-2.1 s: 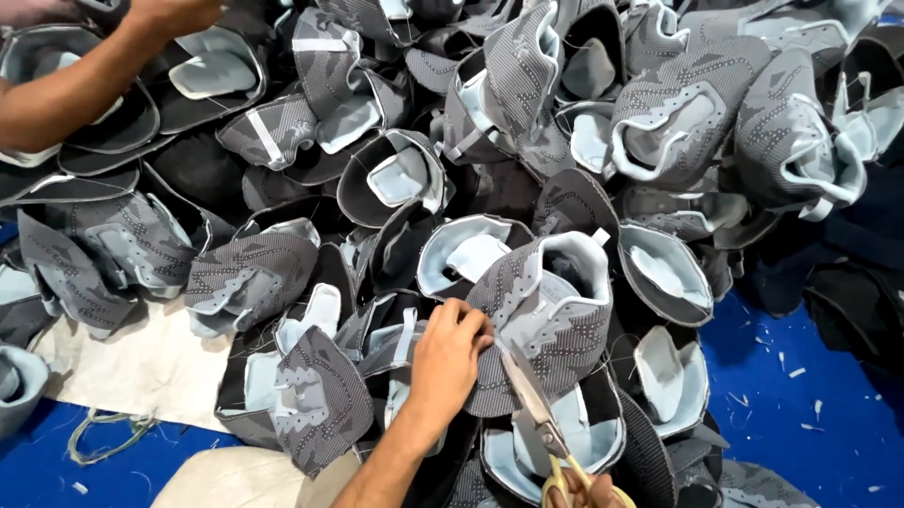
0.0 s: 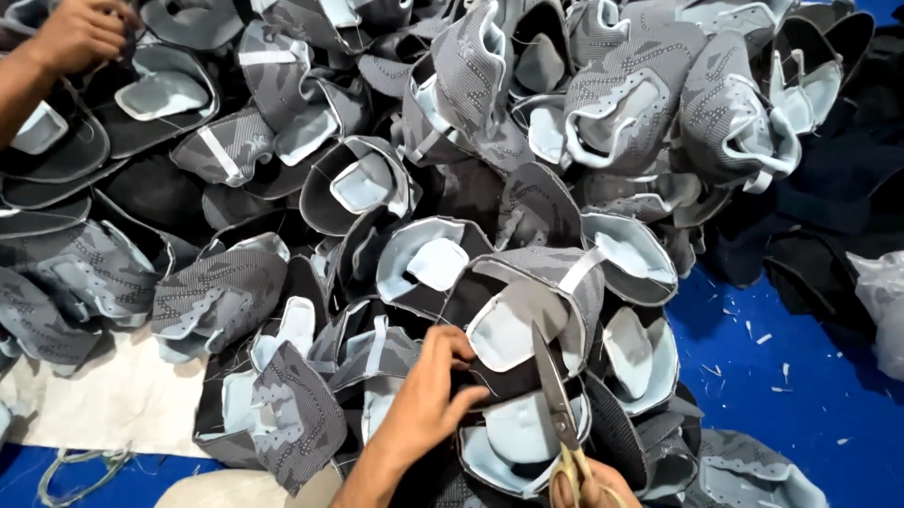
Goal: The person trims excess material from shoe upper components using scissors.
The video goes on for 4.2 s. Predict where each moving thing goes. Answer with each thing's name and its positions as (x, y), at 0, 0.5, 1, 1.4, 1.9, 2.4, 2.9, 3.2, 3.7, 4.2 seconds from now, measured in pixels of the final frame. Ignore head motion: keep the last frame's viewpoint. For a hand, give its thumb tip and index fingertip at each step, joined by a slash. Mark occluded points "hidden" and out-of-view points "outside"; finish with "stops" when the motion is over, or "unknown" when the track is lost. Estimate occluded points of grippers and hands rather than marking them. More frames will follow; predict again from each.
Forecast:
large scissors with yellow handles: (562, 421) (552, 418) (540, 416) (528, 413) (532, 419) (560, 408) (565, 412) (568, 413) (575, 415) (554, 402)
left hand: (491, 397)/(477, 356) (475, 353)/(478, 346) (470, 354)/(473, 341) (444, 338)/(448, 335) (531, 341)/(539, 318) (494, 315)/(499, 319) (499, 315)/(500, 319) (496, 315)/(497, 315) (517, 321)/(509, 316) (503, 316)/(497, 313)

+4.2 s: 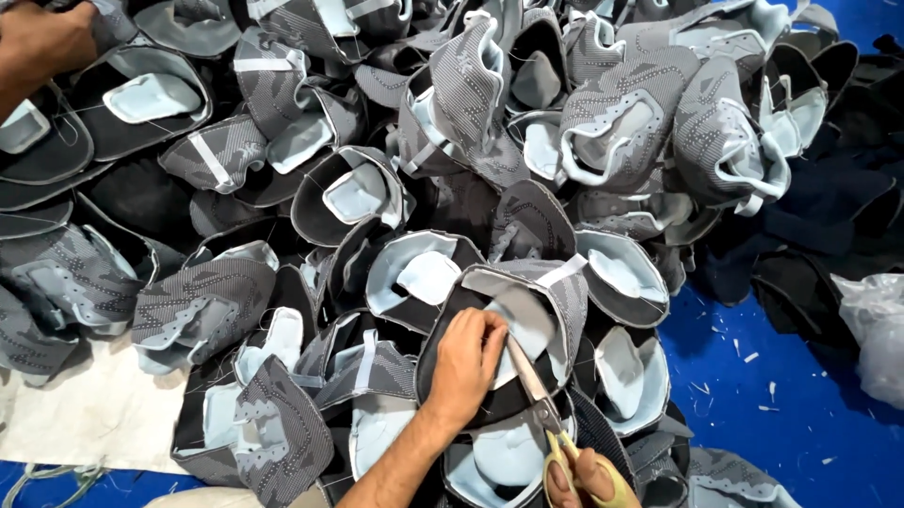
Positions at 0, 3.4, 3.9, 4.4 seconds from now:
left hand: (498, 329)/(492, 326) (476, 384)/(472, 377) (470, 380)/(467, 376) (472, 394)/(462, 376)

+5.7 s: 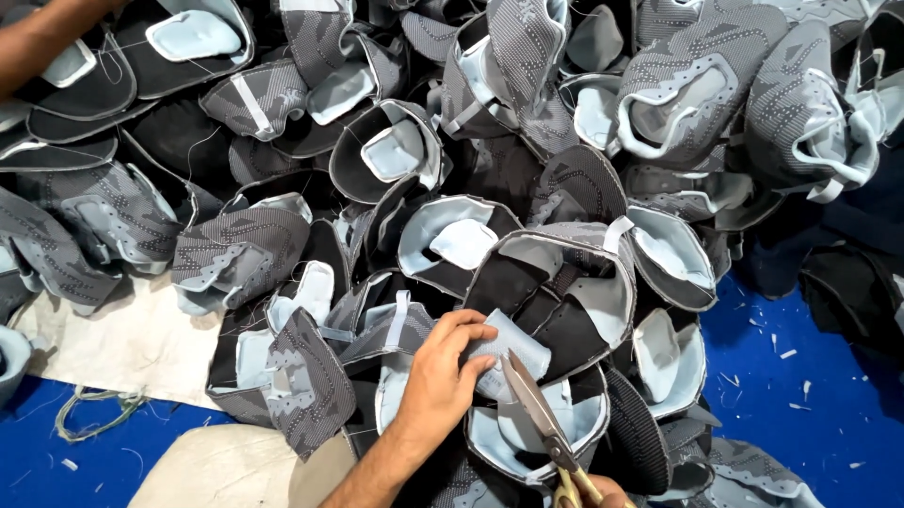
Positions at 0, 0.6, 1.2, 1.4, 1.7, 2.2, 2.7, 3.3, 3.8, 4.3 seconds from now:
large scissors with yellow handles: (555, 446) (555, 446) (555, 450) (554, 450) (554, 443) (550, 432) (550, 444) (544, 448) (560, 447) (575, 446)
left hand: (490, 360)/(490, 333) (491, 361)/(490, 333) (490, 362)/(490, 335) (488, 362)/(488, 335) (488, 362)/(486, 334) (495, 363)/(485, 353) (491, 357)/(482, 353) (489, 360)/(478, 351) (480, 366)/(470, 356) (470, 358)/(460, 345)
right hand: (611, 489)/(560, 490) (589, 489)/(559, 497) (585, 502)/(562, 494) (594, 496)/(566, 500) (609, 489)/(558, 494) (606, 483)/(555, 488) (582, 494)/(552, 489) (590, 494)/(553, 497) unknown

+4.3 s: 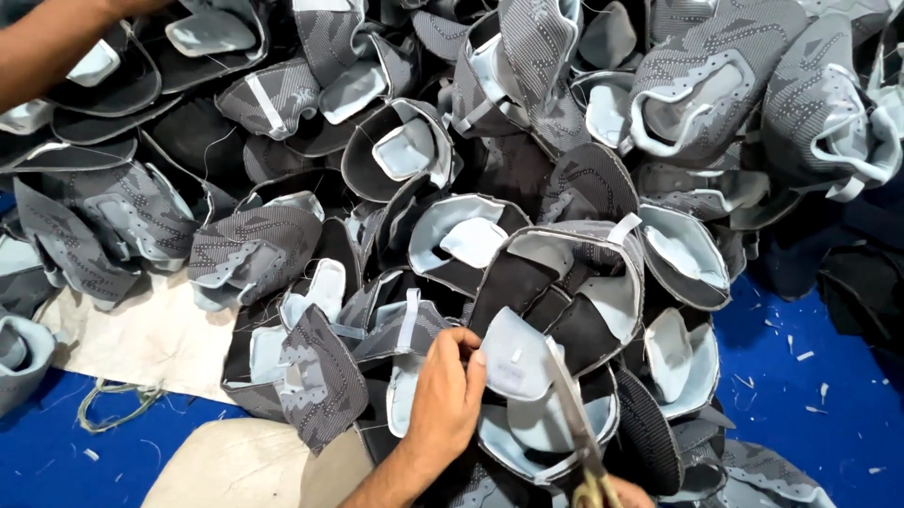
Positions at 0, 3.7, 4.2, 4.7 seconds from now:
large scissors with yellow handles: (588, 452) (442, 344) (457, 335) (540, 330)
gray knit shoe upper with pale blue lining: (557, 303) (589, 299) stops
gray knit shoe upper with pale blue lining: (466, 241) (369, 219) (408, 246) (412, 269)
left hand: (481, 359)/(472, 346) (386, 272)/(380, 258) (399, 268)/(377, 266) (393, 298)/(361, 276)
right hand: (588, 500)/(577, 490) (494, 375)/(439, 377) (453, 392)/(465, 373) (552, 413)/(526, 391)

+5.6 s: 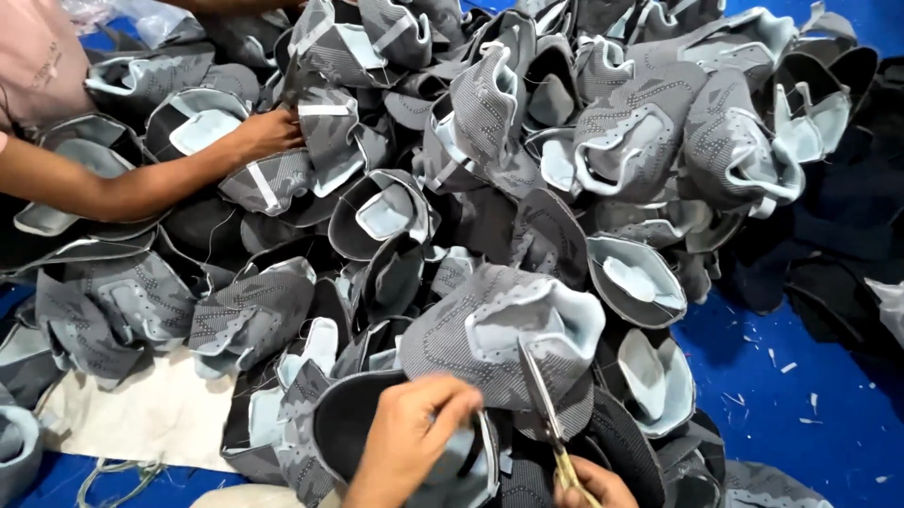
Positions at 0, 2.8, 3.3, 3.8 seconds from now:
large scissors with yellow handles: (552, 437) hidden hidden (527, 448)
left hand: (476, 396)/(473, 398) (441, 339)/(426, 314) (459, 335)/(454, 330) (462, 338)/(455, 337)

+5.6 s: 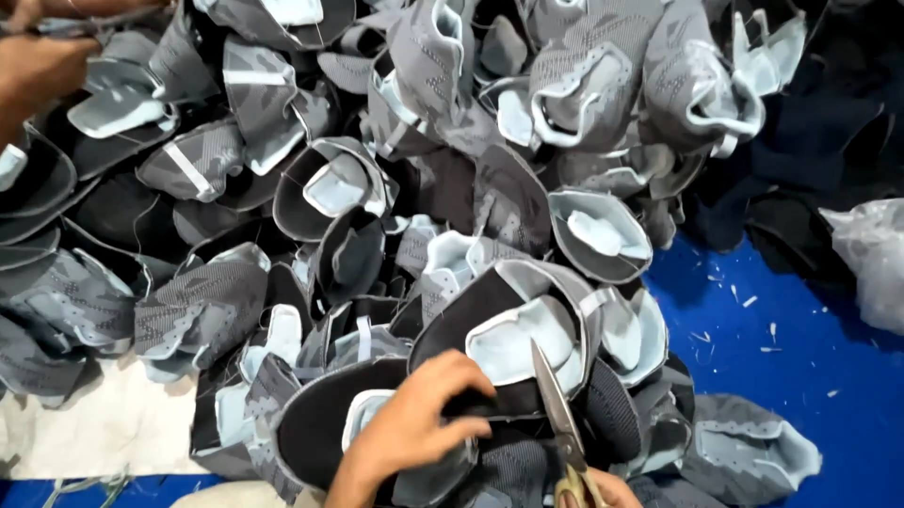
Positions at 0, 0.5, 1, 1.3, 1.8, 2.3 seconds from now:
large scissors with yellow handles: hidden hidden (536, 435) (572, 456) (574, 450) (575, 445)
left hand: (478, 419)/(483, 393) (475, 374)/(483, 347) (465, 347)/(459, 347) (454, 342)/(453, 315) (509, 335)/(510, 335) (508, 346)/(509, 345)

